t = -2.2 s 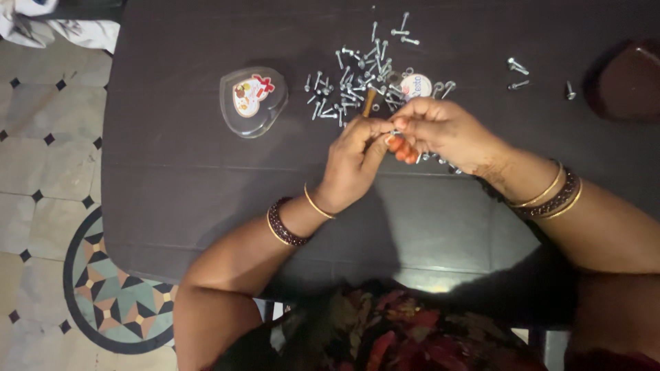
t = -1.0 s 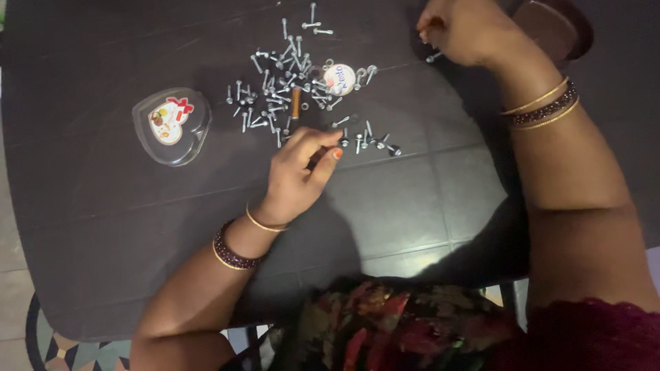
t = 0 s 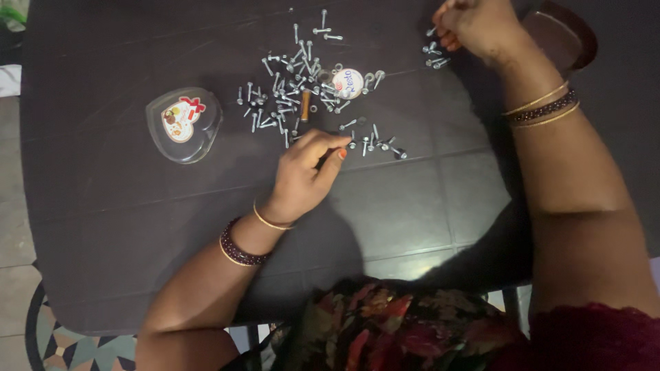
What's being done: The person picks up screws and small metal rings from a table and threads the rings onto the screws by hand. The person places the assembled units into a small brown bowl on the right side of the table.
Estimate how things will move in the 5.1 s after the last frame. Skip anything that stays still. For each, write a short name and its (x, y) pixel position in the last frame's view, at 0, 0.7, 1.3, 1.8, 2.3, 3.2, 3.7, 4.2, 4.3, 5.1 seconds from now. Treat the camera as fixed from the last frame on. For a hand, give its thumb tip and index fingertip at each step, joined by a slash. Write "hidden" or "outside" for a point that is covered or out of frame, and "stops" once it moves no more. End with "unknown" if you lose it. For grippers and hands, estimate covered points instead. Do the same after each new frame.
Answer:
silver screw: (432, 31) (423, 47) (430, 43) hidden hidden hidden hidden hidden hidden hidden
left hand: (342, 151)/(346, 139) (341, 153)/(346, 141) (345, 154)/(351, 143) (282, 135)/(289, 119) (327, 150)/(326, 130) (351, 159)/(350, 153) (344, 153)/(345, 140) (291, 134)/(298, 113) (280, 129)/(286, 107) (322, 142)/(329, 135)
right hand: (440, 18)/(437, 22) (426, 56)/(430, 44) (436, 37)/(432, 30) (401, 74)/(384, 65) (358, 115)/(346, 104) (440, 24)/(439, 27) (379, 85)/(367, 73) (354, 123)/(336, 117) (349, 126)/(336, 118) (342, 139)/(325, 125)

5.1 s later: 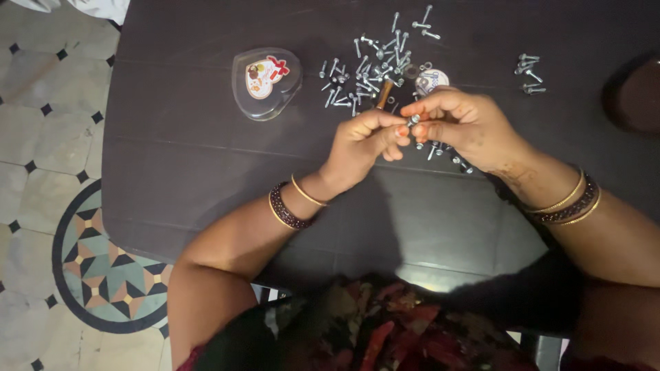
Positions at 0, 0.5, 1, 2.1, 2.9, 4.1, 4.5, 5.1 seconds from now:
silver screw: (411, 122) (414, 126) (416, 129) (418, 128) (420, 129) (520, 61) hidden hidden
silver screw with black washer: (446, 141) (446, 141) (446, 141) (446, 141) (446, 141) (446, 141) (446, 141) (427, 134)
left hand: (400, 129)/(406, 125) (396, 129)/(404, 132) (396, 132)/(406, 135) (402, 137)/(410, 140) (403, 138)/(410, 141) (407, 146)/(414, 136) (408, 146)/(413, 135) (412, 157)/(416, 135)
right hand: (420, 130)/(408, 114) (416, 136)/(408, 123) (416, 148)/(413, 122) (427, 146)/(422, 114) (419, 145)/(412, 129) (534, 69)/(533, 65) (533, 76)/(539, 73) (434, 133)/(429, 128)

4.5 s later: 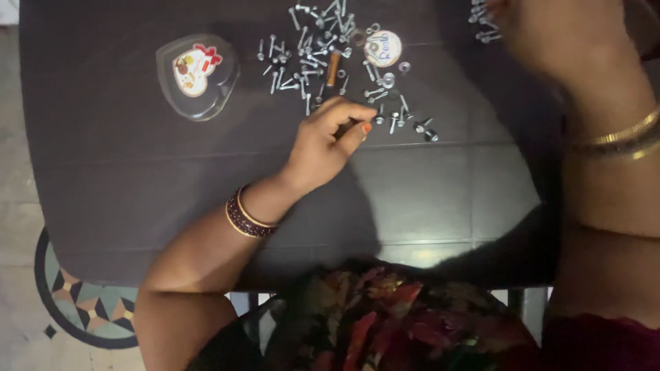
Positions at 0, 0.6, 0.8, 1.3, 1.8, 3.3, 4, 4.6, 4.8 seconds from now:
silver screw with black washer: (404, 107) (385, 108) (366, 114) (368, 106) (370, 111) (364, 110) stops
left hand: (367, 125)/(370, 112) (372, 138)/(371, 113) (369, 132)/(357, 103) (356, 118)/(365, 112) (358, 120)/(366, 114) (348, 115)/(359, 124) stops
right hand: (495, 21)/(502, 15) (392, 108)/(386, 102) (383, 105)/(371, 104) (380, 113)/(370, 93) (378, 125)/(371, 99) (366, 122)/(361, 106) (358, 110)/(360, 107) (370, 112)/(370, 105) (370, 121)/(358, 101)

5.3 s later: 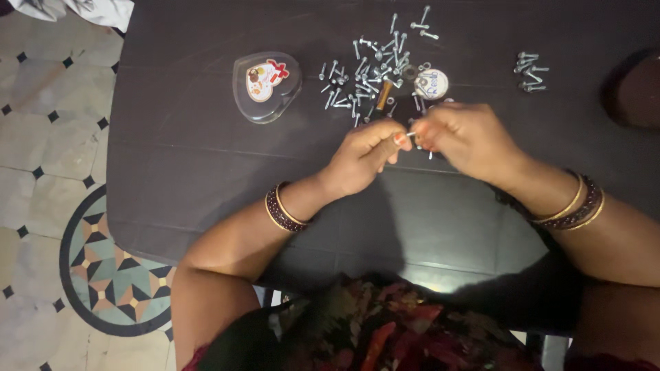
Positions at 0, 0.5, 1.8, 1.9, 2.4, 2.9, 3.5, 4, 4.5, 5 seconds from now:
right hand: (420, 129)/(422, 134) (416, 126)/(418, 135) (411, 141)/(410, 129) (411, 135)/(409, 131) (412, 133)/(413, 126) (408, 134)/(413, 132) (406, 144)/(409, 125) (408, 138)/(412, 125) (411, 132)/(414, 124) (406, 123)/(405, 130)

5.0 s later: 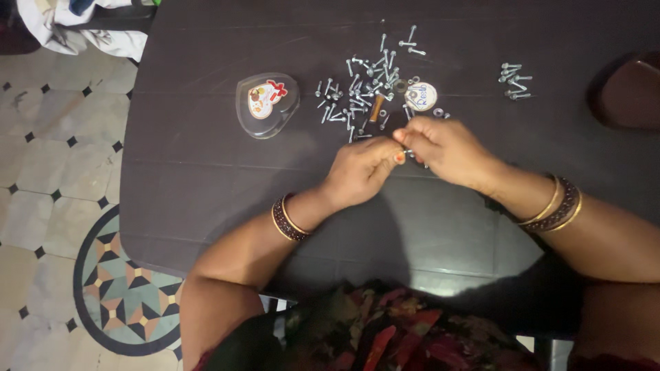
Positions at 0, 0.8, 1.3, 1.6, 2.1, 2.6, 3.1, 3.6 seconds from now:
silver screw with black washer: (407, 151) (392, 143) (398, 141) (394, 142) (395, 141) (401, 142) stops
left hand: (397, 154)/(398, 152) (392, 150)/(389, 136) (393, 149)/(388, 139) stops
right hand: (402, 134)/(401, 140) (408, 147)/(408, 139) (414, 136)/(406, 131) (407, 140)/(405, 139) (413, 139)/(410, 135) (415, 136)/(410, 137) stops

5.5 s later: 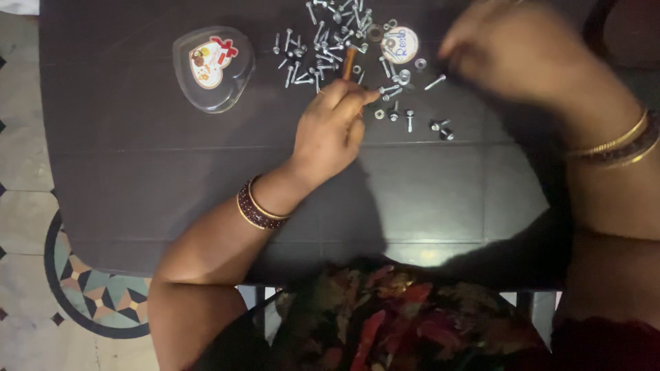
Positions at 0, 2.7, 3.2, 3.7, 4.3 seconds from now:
silver screw with black washer: (439, 126) (439, 126) (426, 119) (392, 95) (380, 95)
left hand: (357, 116)/(376, 95) (409, 166)/(429, 133) (377, 130)/(393, 110) (375, 106)/(376, 75) (380, 112)/(383, 91)

